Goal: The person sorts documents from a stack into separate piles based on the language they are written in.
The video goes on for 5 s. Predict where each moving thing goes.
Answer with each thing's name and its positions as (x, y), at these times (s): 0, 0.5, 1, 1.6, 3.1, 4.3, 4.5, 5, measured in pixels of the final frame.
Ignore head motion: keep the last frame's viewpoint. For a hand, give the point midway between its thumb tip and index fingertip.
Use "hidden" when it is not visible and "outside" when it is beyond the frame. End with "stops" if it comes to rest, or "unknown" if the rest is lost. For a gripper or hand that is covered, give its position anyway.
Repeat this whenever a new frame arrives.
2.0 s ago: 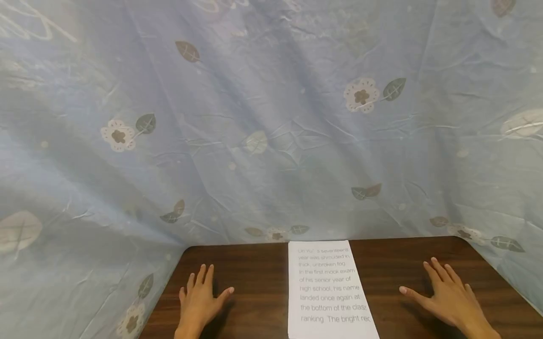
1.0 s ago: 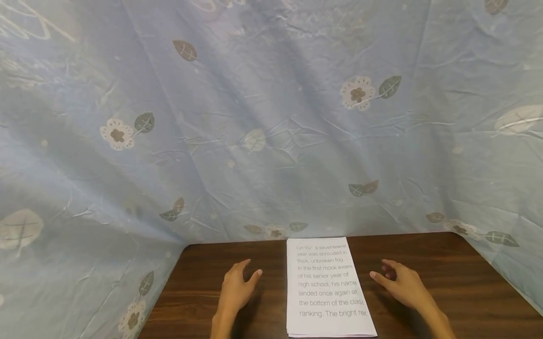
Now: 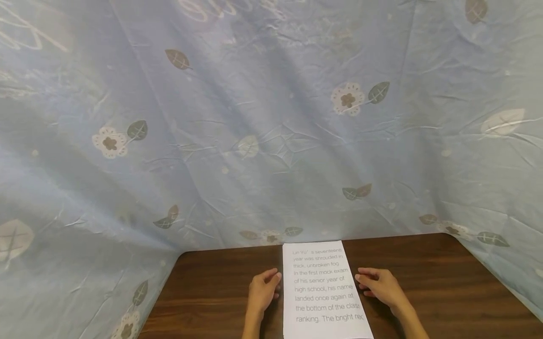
white sheet with English text: (321, 286) (321, 286) (321, 285) (320, 284) (328, 275) (379, 279) (384, 280) (398, 282)
left hand: (278, 270) (282, 275) (285, 280) (285, 278) (290, 272) (337, 271) (343, 273) (356, 277)
right hand: (356, 272) (353, 278) (351, 281) (351, 280) (359, 270) (411, 275) (416, 276) (431, 278)

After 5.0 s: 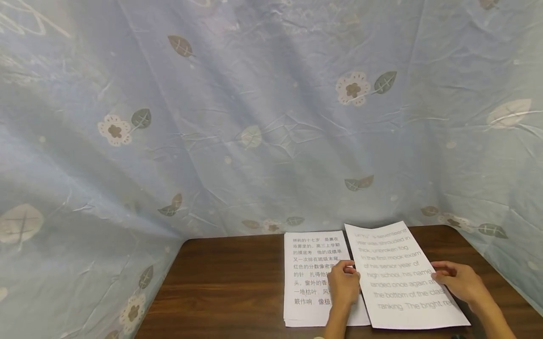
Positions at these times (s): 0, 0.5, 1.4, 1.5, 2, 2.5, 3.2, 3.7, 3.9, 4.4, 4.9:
left hand: (355, 267) (360, 271) (362, 274) (362, 274) (354, 269) (330, 266) (296, 265) (284, 266) (282, 267) (284, 270) (285, 272)
right hand: (430, 269) (432, 275) (434, 277) (433, 276) (433, 271) (409, 266) (383, 265) (365, 266) (358, 267) (352, 270) (352, 272)

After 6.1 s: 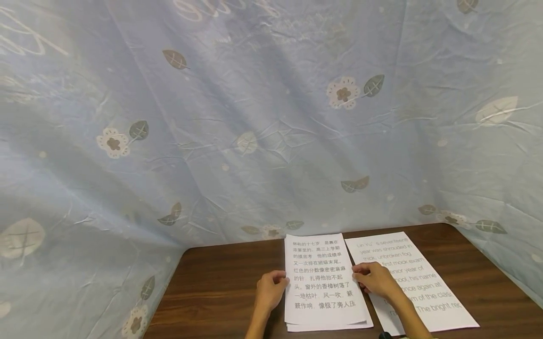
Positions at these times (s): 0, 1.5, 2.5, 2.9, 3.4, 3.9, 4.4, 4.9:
white sheet with Chinese text: (321, 277) (319, 277) (289, 282) (276, 284) (262, 286) (252, 288) (243, 290) (244, 291)
left hand: (287, 275) (284, 275) (255, 282) (242, 285) (229, 289) (219, 294) (209, 297) (212, 297)
right hand: (351, 272) (348, 272) (322, 279) (310, 281) (296, 282) (286, 284) (275, 288) (277, 289)

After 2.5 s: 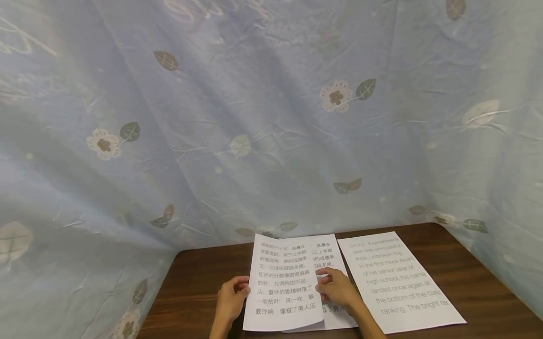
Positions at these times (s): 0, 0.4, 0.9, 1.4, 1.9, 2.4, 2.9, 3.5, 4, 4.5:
white sheet with Chinese text: (283, 282) (270, 285) (257, 287) (246, 289) (237, 292) (238, 293) (240, 292) stops
left hand: (249, 283) (236, 287) (223, 290) (213, 296) (203, 300) (205, 299) (207, 298) (207, 298) (208, 297) (222, 288)
right hand: (315, 279) (304, 282) (290, 283) (280, 285) (269, 289) (271, 290) (273, 289) (274, 289) (275, 288) (295, 287)

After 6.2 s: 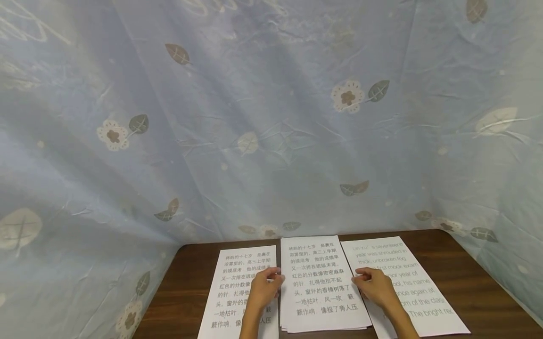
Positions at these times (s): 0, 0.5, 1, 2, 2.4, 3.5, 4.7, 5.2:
white sheet with Chinese text: (318, 279) (318, 279) (317, 280) (317, 281) (315, 277) (291, 281) (262, 286) (252, 286)
left hand: (282, 271) (284, 276) (283, 277) (282, 273) (281, 272) (256, 279) (228, 285) (219, 287)
right hand: (353, 275) (351, 279) (346, 279) (346, 276) (346, 275) (324, 281) (295, 284) (285, 286)

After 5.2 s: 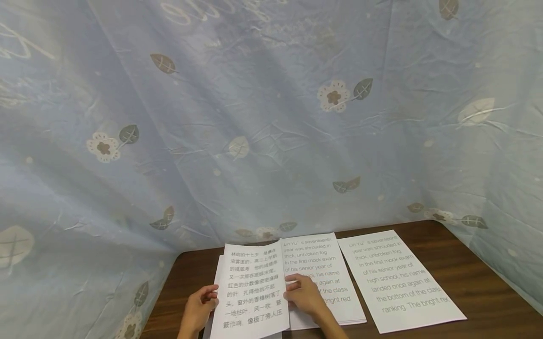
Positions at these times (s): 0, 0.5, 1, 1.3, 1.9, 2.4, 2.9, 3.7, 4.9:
left hand: (218, 293) (212, 295) (211, 295) (211, 295) (211, 295) (209, 293) (222, 290) (252, 281) (279, 271)
right hand: (284, 286) (277, 288) (275, 289) (275, 288) (275, 289) (279, 288) (284, 286) (319, 277) (343, 271)

